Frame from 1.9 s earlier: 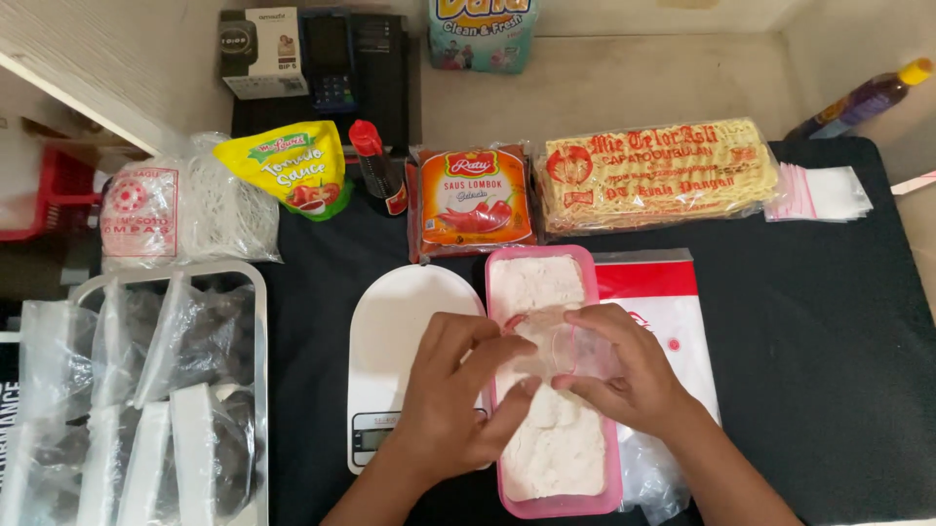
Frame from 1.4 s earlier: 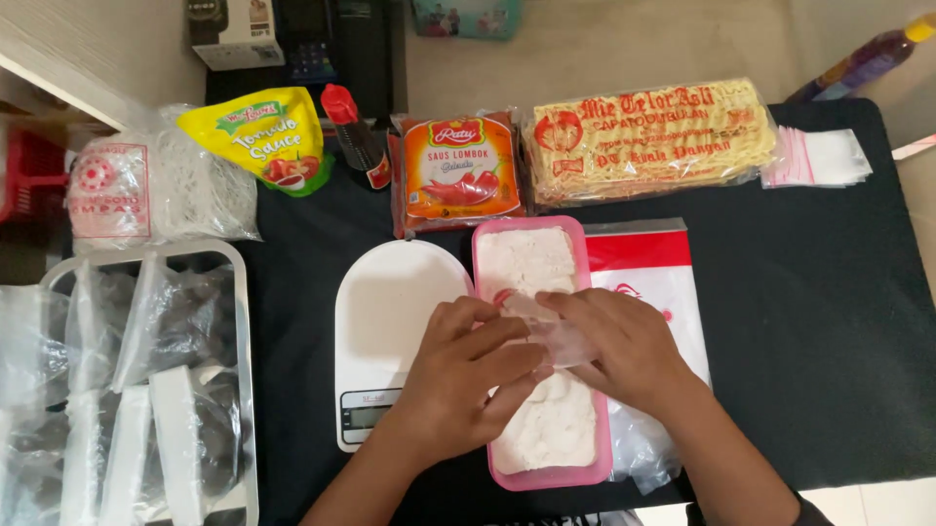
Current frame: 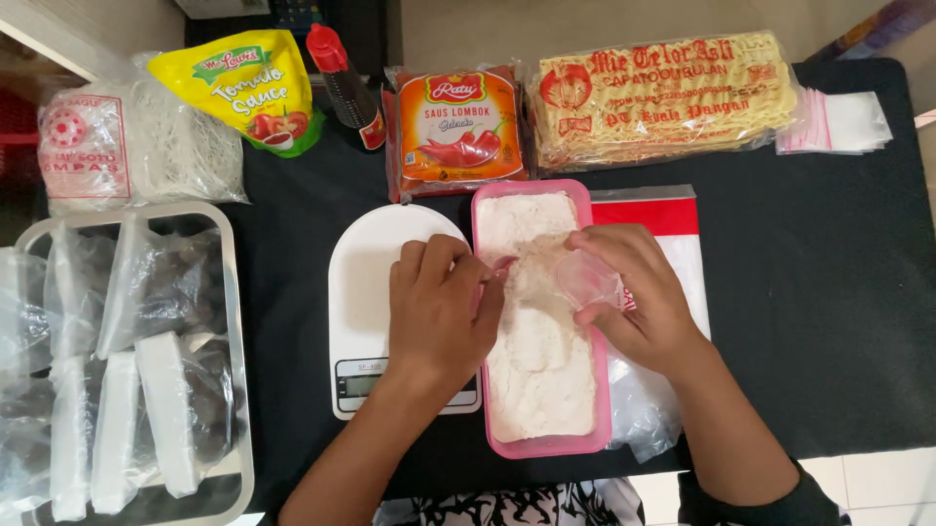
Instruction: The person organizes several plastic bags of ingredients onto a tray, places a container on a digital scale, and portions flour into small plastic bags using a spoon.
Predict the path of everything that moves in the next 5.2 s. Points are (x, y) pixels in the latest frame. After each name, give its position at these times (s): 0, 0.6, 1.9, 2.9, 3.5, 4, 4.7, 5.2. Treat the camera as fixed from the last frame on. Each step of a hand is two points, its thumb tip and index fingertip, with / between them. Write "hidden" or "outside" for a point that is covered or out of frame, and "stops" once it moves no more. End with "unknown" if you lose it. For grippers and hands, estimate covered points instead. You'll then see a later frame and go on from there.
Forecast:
small red plastic spoon: (500, 266) (489, 274) (541, 315) (507, 284) (490, 278) (474, 272) (543, 305) (554, 311)
small clear zip bag: (588, 283) (580, 275) (563, 311) (605, 282) (590, 289) (573, 288) (562, 307) (566, 320)
left hand: (497, 271)/(481, 286) (467, 258)/(454, 284) (533, 303)/(536, 307) (497, 286)/(487, 295) (470, 265)/(458, 293) (443, 258)/(427, 299) (518, 300)/(525, 304) (535, 301)/(541, 307)
right hand: (574, 313)/(578, 237) (561, 305)/(574, 235) (532, 336)/(537, 275) (588, 313)/(619, 235) (561, 318)/(590, 239) (548, 326)/(572, 248) (535, 340)/(547, 275) (532, 349)/(534, 291)

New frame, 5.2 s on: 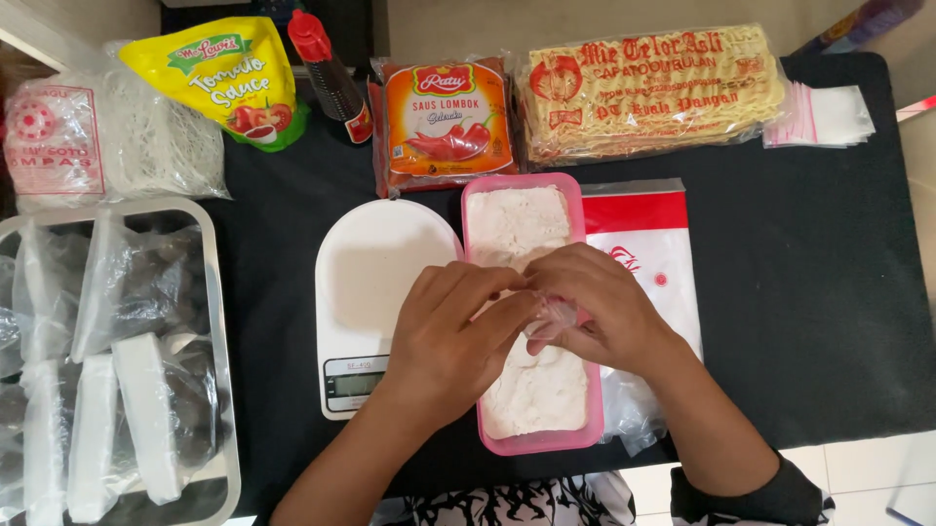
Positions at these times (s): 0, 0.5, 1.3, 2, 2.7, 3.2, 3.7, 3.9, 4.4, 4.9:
small red plastic spoon: (547, 307) (545, 307) (497, 298) (500, 311) (462, 283) (504, 294) (540, 310) (546, 318) (554, 312) (490, 286)
small clear zip bag: (559, 316) (554, 314) (586, 288) (606, 301) (567, 297) (553, 304) (560, 317) (560, 318) (560, 312) (610, 277)
left hand: (527, 297)/(534, 303) (534, 303)/(534, 306) (466, 295)/(456, 300) (502, 316)/(483, 319) (435, 266)/(425, 302) (482, 281)/(467, 309) (511, 307)/(521, 313) (519, 300)/(531, 313) (518, 310)/(540, 310) (458, 275)/(462, 281)
right hand: (525, 345)/(526, 286) (530, 331)/(528, 280) (573, 321)/(563, 256) (614, 340)/(578, 262) (545, 337)/(551, 261) (524, 339)/(533, 266) (549, 351)/(544, 287) (543, 353)/(539, 290) (545, 328)/(541, 291) (623, 304)/(587, 252)

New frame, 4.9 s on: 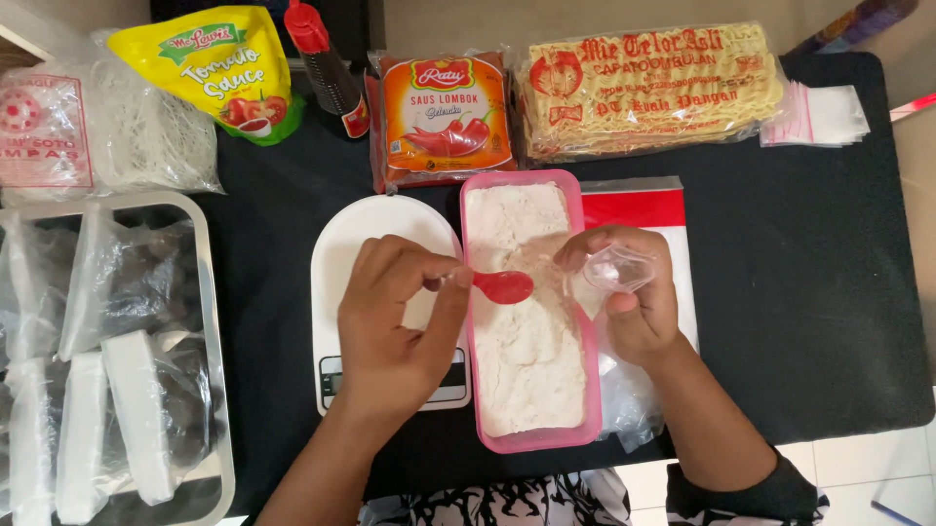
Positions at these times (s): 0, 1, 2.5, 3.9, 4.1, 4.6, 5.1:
small red plastic spoon: (490, 283) (500, 269) (524, 292) (549, 312) (486, 289) (497, 300) (492, 306)
small clear zip bag: (610, 275) (630, 279) (554, 296) (566, 304) (577, 294) (600, 290) (585, 297)
left hand: (458, 272)/(461, 278) (485, 264)/(479, 271) (508, 285)/(498, 300) (514, 316)/(524, 309) (447, 291)/(450, 292) (491, 302)/(476, 303) (484, 292)/(469, 305)
right hand: (623, 302)/(586, 250) (640, 326)/(612, 243) (530, 336)/(540, 256) (548, 341)/(555, 274) (570, 331)/(568, 262) (598, 326)/(594, 256) (577, 336)/(576, 262)

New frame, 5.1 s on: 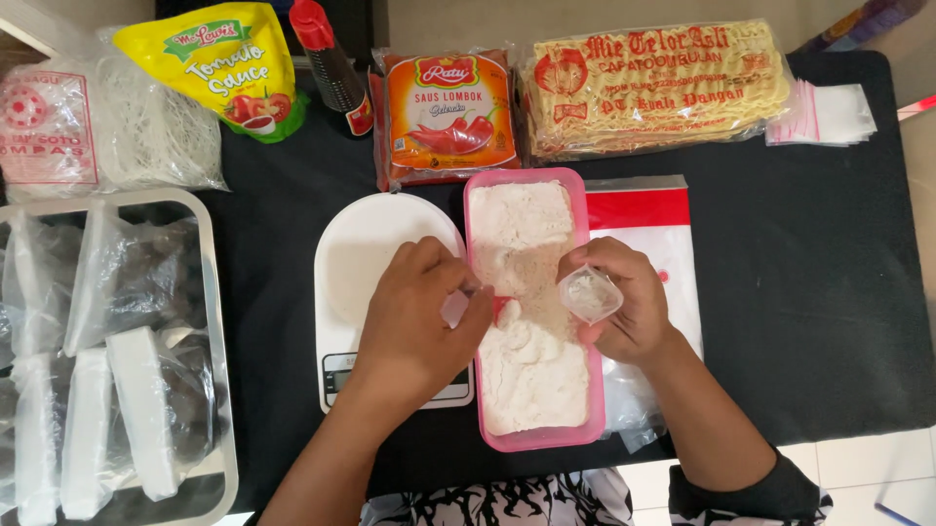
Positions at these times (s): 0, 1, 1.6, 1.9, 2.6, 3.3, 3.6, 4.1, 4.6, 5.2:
small red plastic spoon: (496, 304) (523, 293) (557, 300) (556, 305) (557, 314) (532, 306) (520, 310) (506, 305) (466, 284) (531, 301)
small clear zip bag: (589, 295) (559, 297) (568, 306) (570, 310) (564, 318) (646, 271) (613, 290) (589, 300) (567, 295) (560, 306)
left hand: (488, 290)/(473, 303) (505, 285)/(494, 299) (528, 302)/(544, 303) (533, 312)/(541, 309) (524, 322)/(535, 318) (523, 311)/(514, 308) (509, 314)/(499, 310) (500, 301)/(487, 305) (434, 274)/(417, 303) (524, 307)/(522, 305)
right hand: (582, 335)/(580, 261) (535, 345)/(544, 266) (546, 348)/(553, 276) (545, 347)/(554, 281) (548, 337)/(541, 288) (679, 286)/(629, 244) (623, 326)/(591, 268) (577, 347)/(581, 267) (554, 342)/(559, 263) (544, 353)/(546, 272)

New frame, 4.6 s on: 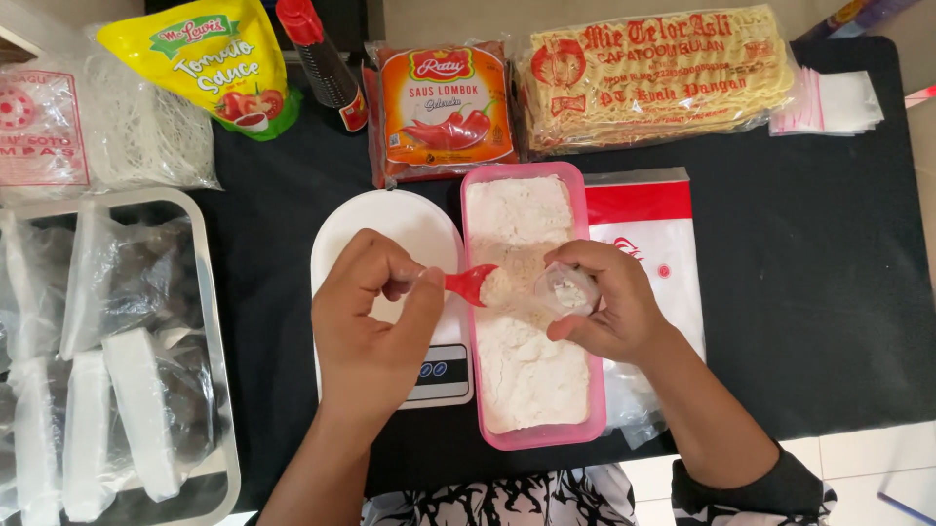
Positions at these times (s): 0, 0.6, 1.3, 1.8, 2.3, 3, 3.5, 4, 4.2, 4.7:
small red plastic spoon: (464, 283) (530, 300) (557, 305) (569, 317) (553, 313) (514, 298) (494, 298) (462, 283) (501, 289) (554, 300)
small clear zip bag: (567, 292) (560, 303) (570, 307) (573, 314) (578, 305) (638, 274) (614, 286) (562, 298) (560, 299) (568, 302)
left hand: (431, 274)/(414, 303) (523, 306)/(521, 304) (539, 323)/(545, 317) (541, 334)/(549, 328) (514, 329)/(519, 321) (500, 293)/(495, 297) (473, 285)/(465, 299) (419, 269)/(417, 296) (465, 281)/(461, 303) (546, 326)/(540, 321)
right hand: (555, 340)/(559, 260) (544, 351)/(545, 269) (553, 353)/(558, 276) (555, 351)/(560, 279) (567, 337)/(568, 272) (680, 310)/(620, 240) (615, 329)/(591, 253) (559, 348)/(549, 270) (556, 347)/(546, 269) (560, 347)/(553, 275)

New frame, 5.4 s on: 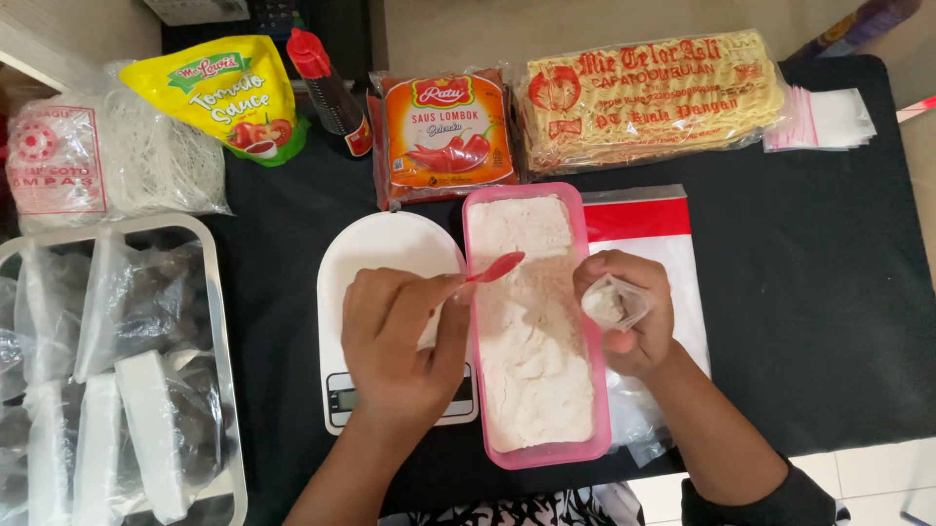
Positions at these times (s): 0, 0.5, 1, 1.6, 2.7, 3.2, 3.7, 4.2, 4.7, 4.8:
small red plastic spoon: (486, 273) (510, 295) (470, 286) (533, 315) (570, 346) (542, 304) (521, 315) (464, 297) (523, 312) (533, 315)
small clear zip bag: (614, 302) (608, 306) (577, 312) (577, 311) (578, 336) (626, 307) (590, 319) (574, 316) stops
left hand: (465, 290)/(464, 285) (497, 295)/(491, 301) (426, 286)/(429, 306) (506, 321)/(499, 313) (537, 358)/(545, 347) (519, 303)/(526, 298) (504, 311)/(498, 307) (419, 287)/(419, 312) (494, 315)/(486, 315) (508, 320)/(501, 314)
right hand: (618, 342)/(591, 268) (615, 351)/(597, 260) (575, 361)/(566, 275) (573, 360)/(561, 276) (562, 390)/(568, 300) (631, 350)/(601, 274) (584, 363)/(576, 283) (558, 365)/(565, 281) (568, 363)/(566, 277) (568, 362)/(565, 279)

